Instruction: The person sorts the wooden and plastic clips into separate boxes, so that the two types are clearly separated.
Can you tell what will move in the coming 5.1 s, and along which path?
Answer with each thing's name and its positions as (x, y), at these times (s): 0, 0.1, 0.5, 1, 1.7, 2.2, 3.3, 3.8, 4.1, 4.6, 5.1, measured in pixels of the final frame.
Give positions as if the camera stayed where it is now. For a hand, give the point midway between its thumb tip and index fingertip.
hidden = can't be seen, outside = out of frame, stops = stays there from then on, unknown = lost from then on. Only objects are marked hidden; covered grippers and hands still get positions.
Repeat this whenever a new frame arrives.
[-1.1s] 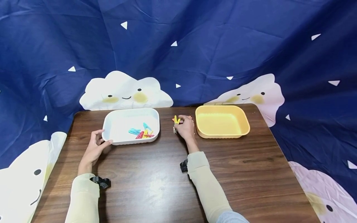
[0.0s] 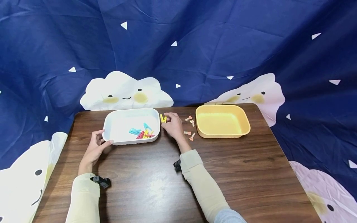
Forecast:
yellow plastic clip: (163, 119) (162, 119) (157, 120) (152, 122) (145, 125) (143, 128) stops
left hand: (113, 135) (113, 135) (113, 135) (113, 135) (113, 135) (113, 135) (112, 131) (124, 130) (139, 129) (154, 127) (163, 125)
right hand: (168, 119) (167, 119) (162, 120) (157, 121) (150, 123) (147, 124) (157, 116) (168, 115) (177, 114) (196, 112) (216, 111)

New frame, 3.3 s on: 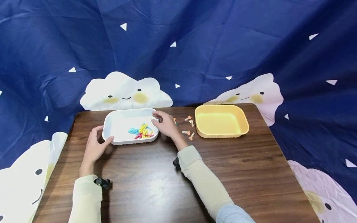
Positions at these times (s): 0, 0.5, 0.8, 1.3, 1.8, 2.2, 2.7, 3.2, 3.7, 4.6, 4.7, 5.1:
left hand: (112, 131) (123, 129) (139, 129) (154, 127) (163, 125) (171, 124) (182, 124) (184, 124) (181, 126) (180, 129) stops
right hand: (156, 115) (168, 115) (177, 114) (195, 112) (215, 111) (228, 112) (239, 115) (246, 120) (253, 124) (248, 129) stops

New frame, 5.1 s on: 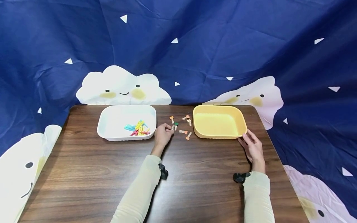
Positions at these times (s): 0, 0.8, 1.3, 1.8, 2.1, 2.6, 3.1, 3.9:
small pale wooden clip: (173, 128) (174, 127) (175, 126) (182, 125) (184, 125) (192, 124) (197, 124) (208, 128)
left hand: (176, 130) (176, 130) (177, 129) (183, 127) (187, 126) (193, 125) stops

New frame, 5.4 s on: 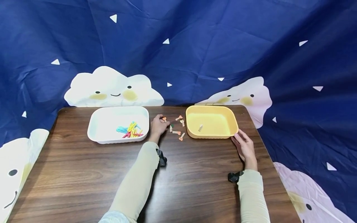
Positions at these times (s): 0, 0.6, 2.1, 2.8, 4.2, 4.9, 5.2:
wooden clip with orange decoration: (165, 119) (166, 120) (167, 116) (173, 115) (189, 121) (198, 129) (198, 129)
left hand: (170, 119) (171, 121) (173, 117) (180, 117) (194, 121) (183, 122) (181, 125)

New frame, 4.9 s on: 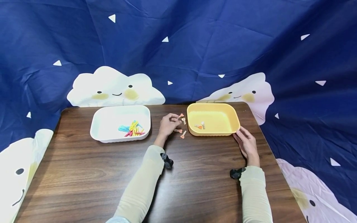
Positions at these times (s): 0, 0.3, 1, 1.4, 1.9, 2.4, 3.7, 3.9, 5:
wooden clip with green decoration: hidden hidden (173, 125) (173, 124) (173, 122) (174, 121) (181, 121) (183, 119) (190, 120)
left hand: (184, 120) (182, 124) (177, 123) (177, 125) (177, 123) (177, 122) (186, 122) (188, 121) (195, 121)

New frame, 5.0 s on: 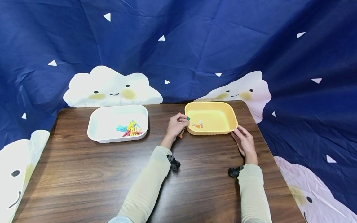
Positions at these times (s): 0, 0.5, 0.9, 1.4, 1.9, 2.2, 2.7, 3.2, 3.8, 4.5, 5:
wooden clip with green decoration: (188, 119) (202, 130) stops
wooden clip with pink decoration: (177, 129) (177, 129) (177, 129) (177, 129) (177, 129) (177, 128) (177, 126) (178, 125) (184, 121) (190, 121) (198, 127)
left hand: (193, 120) (191, 120) (185, 121) (182, 126) (181, 129) (181, 128) (181, 127) (183, 125) (188, 122) (193, 121) (191, 121)

